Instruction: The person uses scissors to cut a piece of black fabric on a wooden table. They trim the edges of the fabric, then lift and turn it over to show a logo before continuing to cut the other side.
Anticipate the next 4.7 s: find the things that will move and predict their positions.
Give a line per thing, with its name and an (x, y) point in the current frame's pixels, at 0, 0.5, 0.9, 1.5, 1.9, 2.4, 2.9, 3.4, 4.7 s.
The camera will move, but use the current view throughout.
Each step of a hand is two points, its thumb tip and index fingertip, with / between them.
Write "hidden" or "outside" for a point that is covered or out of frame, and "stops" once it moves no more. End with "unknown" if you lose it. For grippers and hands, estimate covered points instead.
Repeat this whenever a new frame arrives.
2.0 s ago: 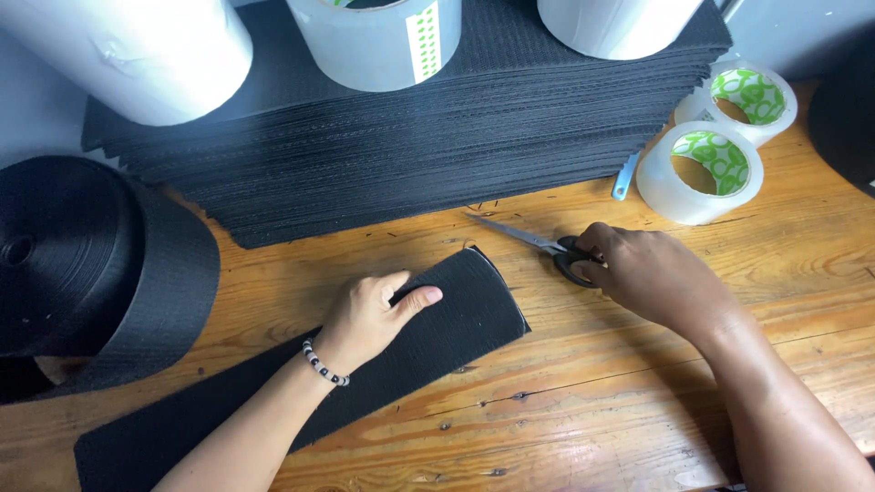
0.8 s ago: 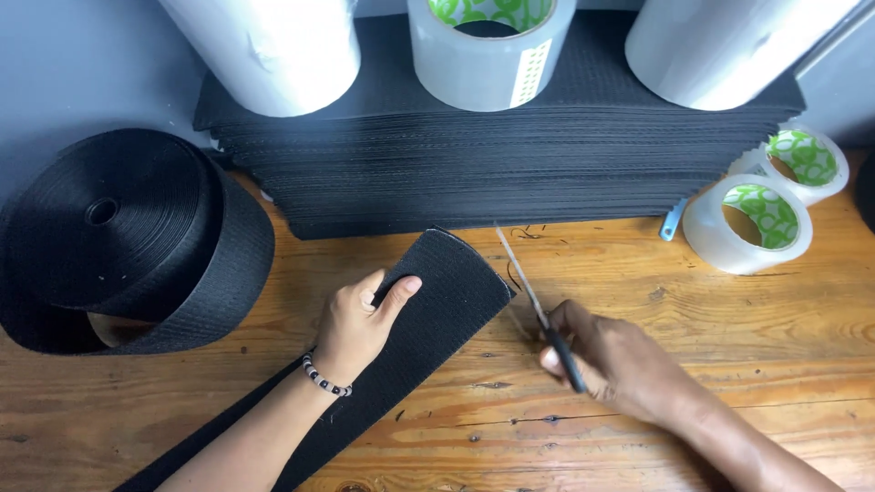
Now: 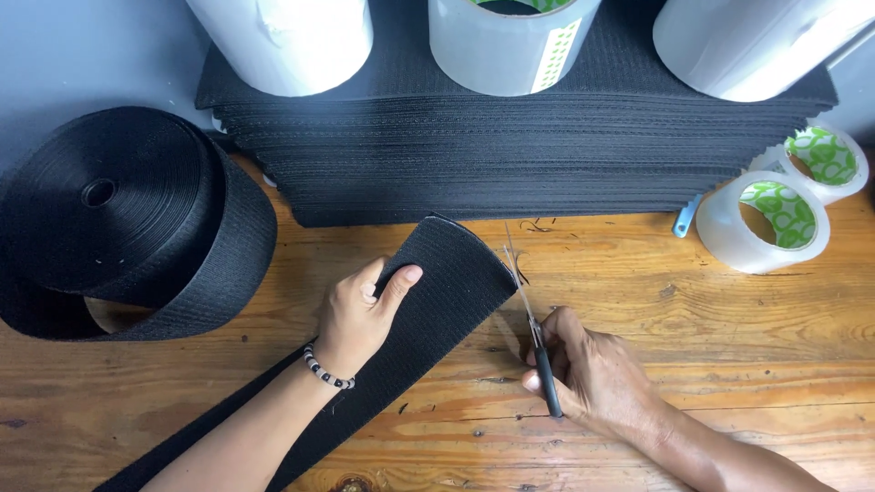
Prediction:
right hand: (521, 377)/(548, 349) (522, 374)/(547, 348) (520, 368)/(549, 346) (519, 365)/(547, 346) (523, 356)/(551, 340) (517, 379)/(543, 354) (515, 374)/(545, 352) (515, 371)/(550, 350) (521, 358)/(549, 346)

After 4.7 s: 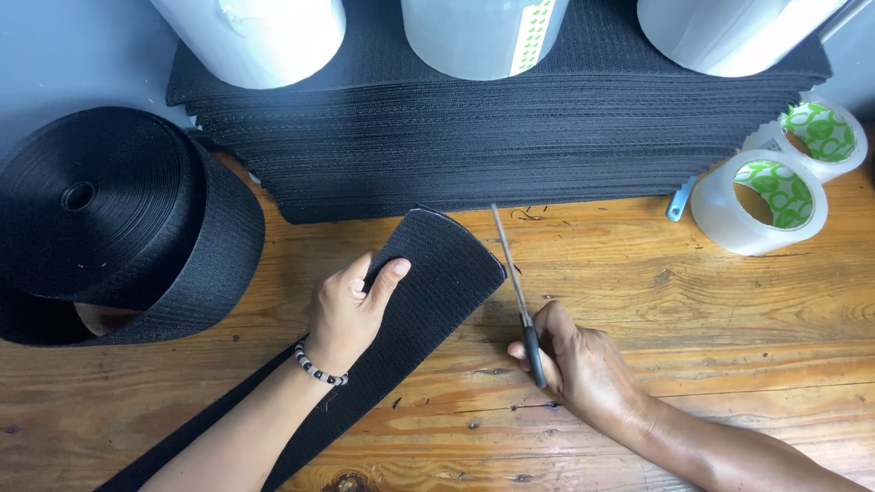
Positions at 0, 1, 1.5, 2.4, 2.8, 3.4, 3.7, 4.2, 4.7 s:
black-handled scissors: (525, 314) (521, 322) (521, 321) (554, 327) (556, 328) (548, 325) stops
left hand: (402, 268)/(383, 286) (401, 268)/(384, 283) (403, 269)/(388, 282) (425, 278)/(395, 297) (425, 278)/(395, 299) (423, 279)/(401, 294) (421, 280)/(402, 292) (420, 279)/(406, 282) (421, 279)/(405, 285)
right hand: (515, 349)/(543, 336) (506, 366)/(541, 342) (506, 365)/(545, 340) (554, 372)/(583, 342) (554, 374)/(582, 344) (545, 369)/(579, 342) (542, 372)/(584, 346) (543, 372)/(582, 345) (545, 372)/(577, 340)

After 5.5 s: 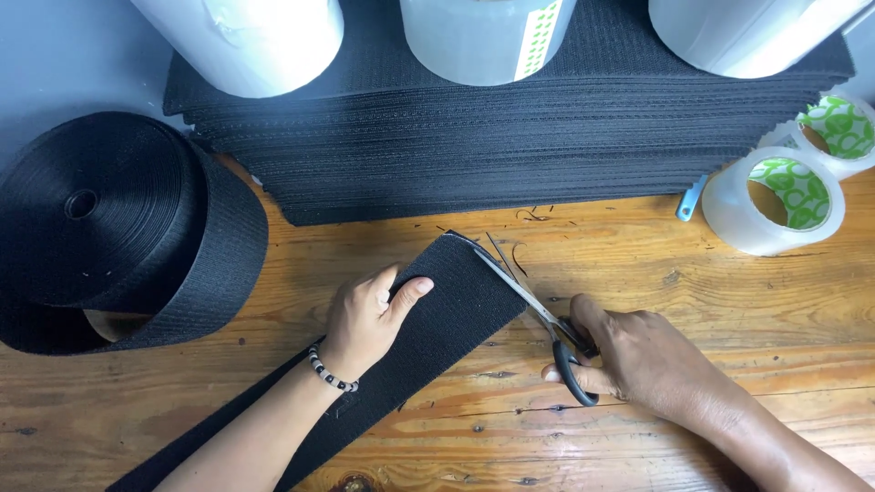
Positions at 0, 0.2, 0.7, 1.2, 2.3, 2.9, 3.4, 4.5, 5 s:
left hand: (423, 287)/(412, 285) (423, 285)/(410, 284) (426, 288)/(410, 285) (424, 287)/(414, 286) (427, 284)/(412, 273) (429, 278)/(408, 283) (434, 276)/(412, 294) (442, 298)/(433, 294) (442, 298)/(431, 298)
right hand: (548, 376)/(584, 338) (551, 369)/(590, 338) (546, 376)/(584, 336) (549, 366)/(588, 335) (539, 351)/(569, 332) (544, 352)/(567, 320) (540, 351)/(564, 320) (544, 376)/(582, 336) (541, 375)/(581, 338)

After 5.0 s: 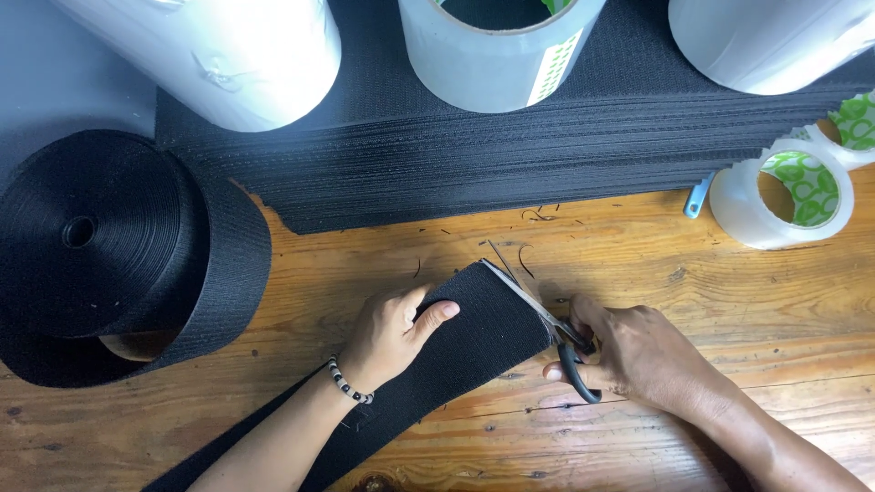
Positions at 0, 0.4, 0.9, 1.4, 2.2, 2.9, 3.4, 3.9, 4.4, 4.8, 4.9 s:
black-handled scissors: (551, 320) (552, 319) (552, 316) (549, 314) (547, 310) (545, 307) (545, 304) stops
right hand: (550, 377)/(588, 338) (552, 373)/(592, 338) (552, 364)/(594, 338) (547, 362)/(583, 331) (550, 355)/(576, 324) (549, 352)/(574, 321) (562, 333)/(573, 317) (550, 346)/(576, 313) (556, 342)/(577, 311) (547, 348)/(575, 314) (546, 348)/(574, 315)

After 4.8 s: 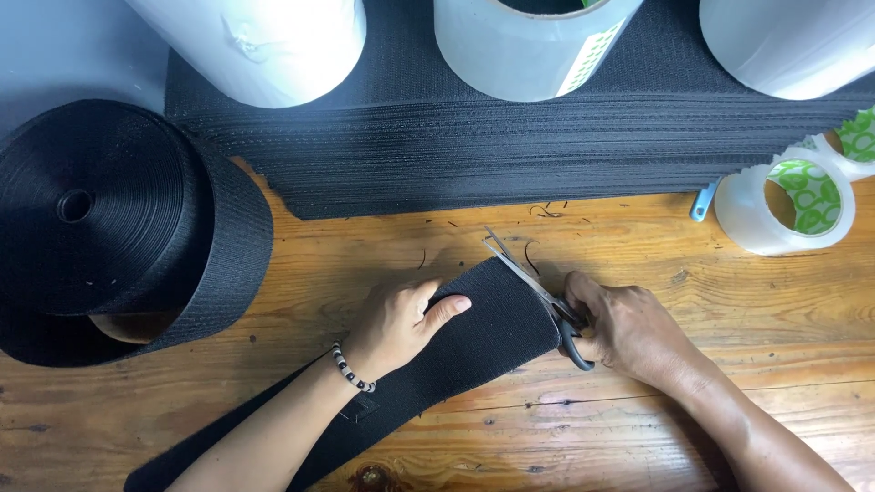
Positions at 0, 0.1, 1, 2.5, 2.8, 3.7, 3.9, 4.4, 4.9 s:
left hand: (464, 298)/(445, 290) (464, 297)/(444, 290) (464, 297)/(444, 289) (465, 296)/(439, 301) (467, 297)/(436, 310) (466, 296)/(437, 307) (467, 296)/(435, 309) (467, 294)/(429, 318) (466, 295)/(430, 317)

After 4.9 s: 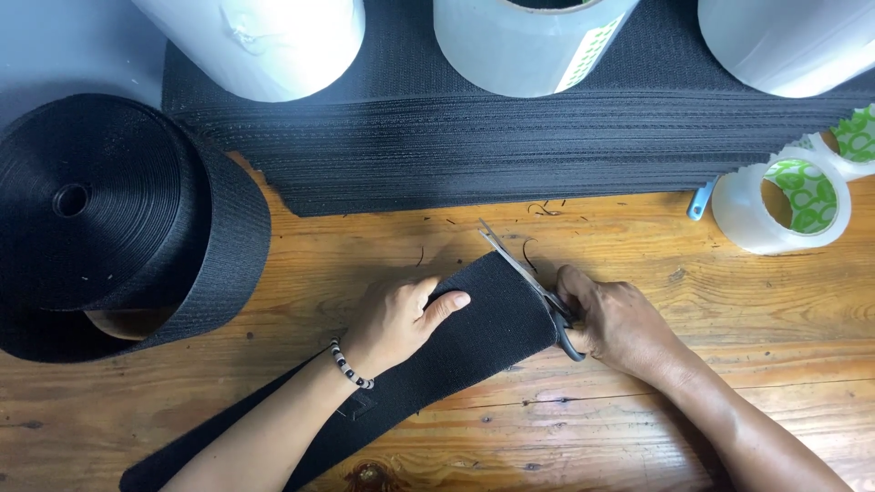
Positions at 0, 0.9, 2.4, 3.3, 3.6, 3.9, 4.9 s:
left hand: (464, 292)/(428, 314) (465, 293)/(437, 305) (464, 295)/(440, 294) (464, 297)/(443, 292) (470, 302)/(441, 313) stops

